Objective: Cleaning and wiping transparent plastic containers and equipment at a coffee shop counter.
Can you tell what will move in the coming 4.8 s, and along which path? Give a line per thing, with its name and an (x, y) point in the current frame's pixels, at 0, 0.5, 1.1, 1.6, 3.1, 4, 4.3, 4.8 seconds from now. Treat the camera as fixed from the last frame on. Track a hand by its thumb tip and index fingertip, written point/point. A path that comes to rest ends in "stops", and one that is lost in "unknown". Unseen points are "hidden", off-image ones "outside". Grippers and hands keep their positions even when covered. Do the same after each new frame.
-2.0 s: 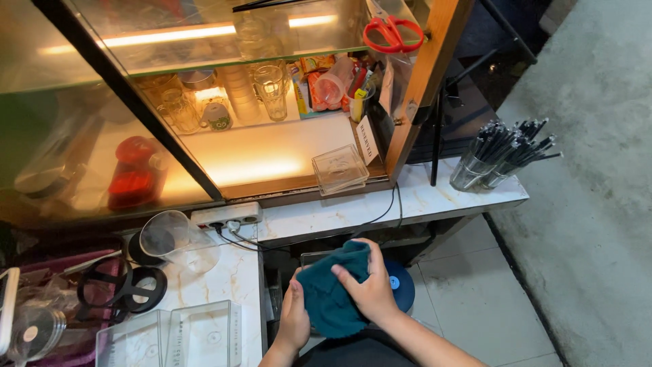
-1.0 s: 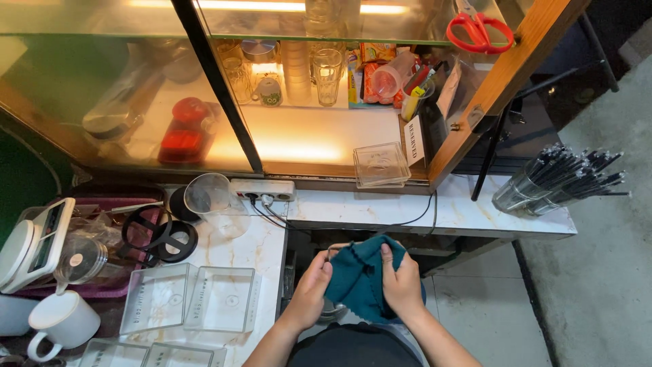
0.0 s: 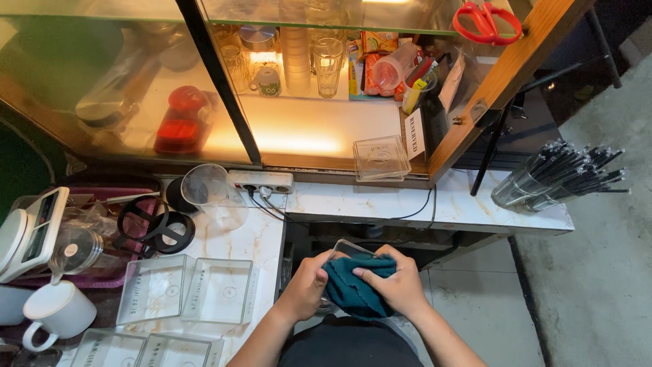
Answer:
teal cleaning cloth: (354, 285) (345, 304) (349, 283) (348, 279) (352, 284) stops
left hand: (319, 272)/(349, 261) (326, 283)/(344, 232) (325, 254)/(337, 254) (322, 248)/(324, 262) (332, 251)/(333, 262) (336, 248)/(342, 255) (331, 249)/(336, 262) (320, 250)/(339, 252)
right hand: (358, 271)/(372, 267) (348, 279)/(352, 270) (353, 263)/(366, 250) (366, 256)/(369, 264) (356, 265)/(363, 268) (360, 262)/(370, 259) (355, 270)/(361, 262) (362, 258)/(359, 258)

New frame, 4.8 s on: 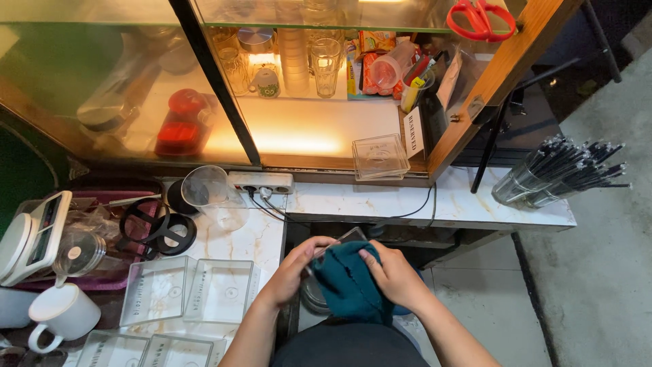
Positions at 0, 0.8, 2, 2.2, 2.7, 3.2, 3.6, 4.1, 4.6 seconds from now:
teal cleaning cloth: (349, 281) (420, 245) (365, 265) (369, 256) (386, 265) (410, 257) (421, 256) (421, 249) (410, 285)
clear square plastic lid: (337, 257) (336, 263) (346, 283) (350, 287) (359, 285) (389, 269) (399, 272) (399, 259) (394, 280)
left hand: (318, 248)/(338, 249) (312, 237)/(327, 236) (327, 245)/(345, 249) (332, 243)/(345, 261) (341, 239)/(357, 259) (371, 236)/(384, 241) (384, 250)/(387, 237) (393, 255)/(383, 235) (387, 269)/(384, 255)
right hand: (359, 255)/(357, 255) (442, 228)/(428, 242) (374, 250)/(365, 249) (370, 257)/(374, 237) (391, 258)/(379, 246) (416, 234)/(407, 230) (424, 252)/(415, 240) (429, 235)/(425, 225) (408, 287)/(399, 265)

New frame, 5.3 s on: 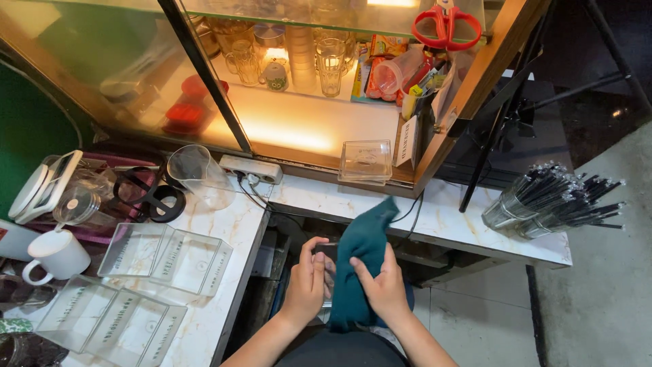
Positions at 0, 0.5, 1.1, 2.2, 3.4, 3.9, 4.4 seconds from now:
teal cleaning cloth: (359, 263) (357, 263) (354, 269) (347, 277) (353, 274) stops
clear square plastic lid: (334, 273) (333, 276) (331, 275) (331, 294) (330, 290) (335, 276) (333, 269)
left hand: (322, 255)/(328, 242) (322, 257)/(326, 241) (321, 264)/(321, 248) (333, 269)/(340, 229) (339, 278)/(333, 275) (332, 255)/(333, 253) (336, 262)/(337, 252)
right hand: (354, 261)/(367, 240) (361, 257)/(364, 240) (360, 255)/(358, 257) (350, 282)/(349, 270) (357, 271)/(358, 265) (366, 266)/(367, 260) (365, 263)/(365, 258)

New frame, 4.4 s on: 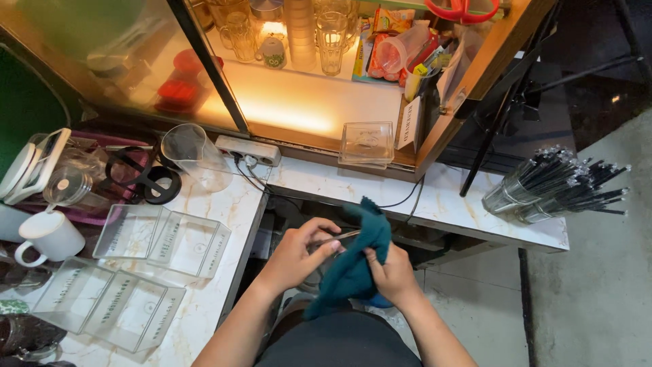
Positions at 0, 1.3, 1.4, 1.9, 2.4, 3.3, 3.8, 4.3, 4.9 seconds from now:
teal cleaning cloth: (356, 261) (352, 259) (348, 260) (321, 255) (320, 233) (315, 251) (300, 259) (310, 250) (309, 238)
clear square plastic lid: (332, 257) (334, 251) (332, 253) (299, 262) (300, 222) (288, 233) (290, 232) stops
left hand: (335, 250)/(336, 240) (323, 239)/(329, 239) (322, 242)/(328, 243) (307, 240)/(312, 245) (290, 218)/(300, 219) (289, 224)/(295, 227) (278, 260)/(286, 246) (279, 227)/(284, 235) (286, 243)/(282, 241)
right hand: (364, 251)/(364, 246) (362, 246)/(363, 240) (361, 242)/(362, 237) (330, 260)/(332, 248) (334, 221)/(337, 222) (329, 237)/(330, 236) (303, 258)/(307, 252) (325, 239)/(326, 239) (313, 252)/(311, 238)

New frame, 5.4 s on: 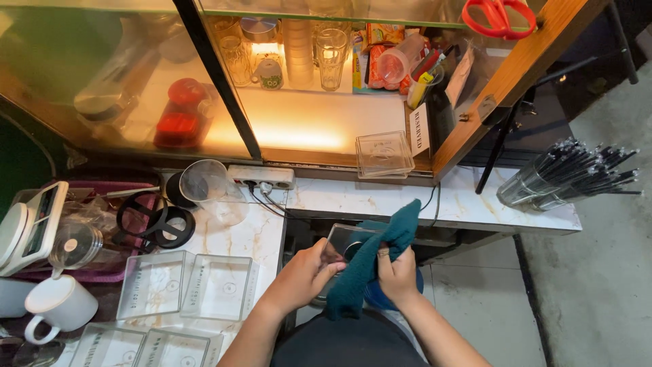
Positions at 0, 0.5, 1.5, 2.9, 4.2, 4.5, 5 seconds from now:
teal cleaning cloth: (369, 259) (358, 252) (401, 260) (387, 298) (357, 245) (277, 264) (298, 256)
clear square plastic lid: (349, 255) (329, 210) (303, 154) (299, 159) stops
clear square plastic lid: (384, 154) (384, 154) (384, 154) (401, 256) (313, 267) (325, 275) (305, 271)
left hand: (343, 263)/(336, 256) (335, 275)/(329, 266) (325, 160)/(322, 170) (359, 278)/(373, 271) (269, 252)/(324, 213) (307, 251)/(339, 226) (249, 251)/(307, 216)
right hand: (380, 244)/(378, 240) (364, 258)/(362, 249) (427, 259)/(412, 251) (416, 258)/(402, 249) (355, 290)/(363, 257) (310, 317)/(297, 272) (337, 298)/(323, 272)

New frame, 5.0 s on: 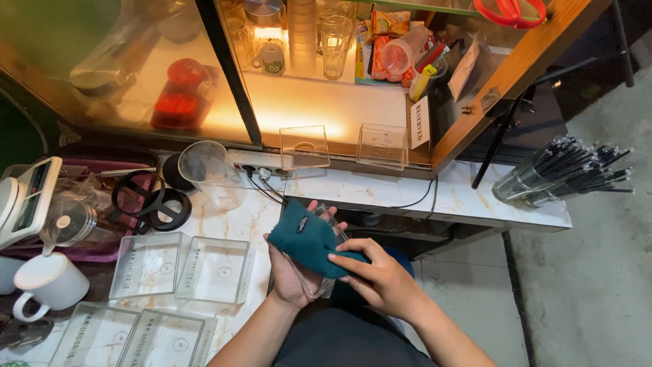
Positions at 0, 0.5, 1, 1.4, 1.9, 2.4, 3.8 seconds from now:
teal cleaning cloth: (309, 241) (342, 230) (331, 236) (325, 250) (322, 253) (323, 258) (332, 245)
clear square plastic lid: (316, 255) (327, 260) (331, 263) (330, 263) (328, 261) (327, 261) (328, 253)
left hand: (261, 234)/(317, 202) (292, 238)/(339, 223) (299, 237)/(336, 215) (304, 238)/(340, 214) (295, 243)/(331, 211) (295, 241)/(334, 211) (288, 219)/(338, 203)
right hand: (346, 282)/(334, 257) (357, 257)/(365, 237) (334, 255)/(334, 236) (330, 261)/(330, 247) (329, 272)/(327, 260) (323, 279)/(326, 269) (353, 285)/(336, 256)

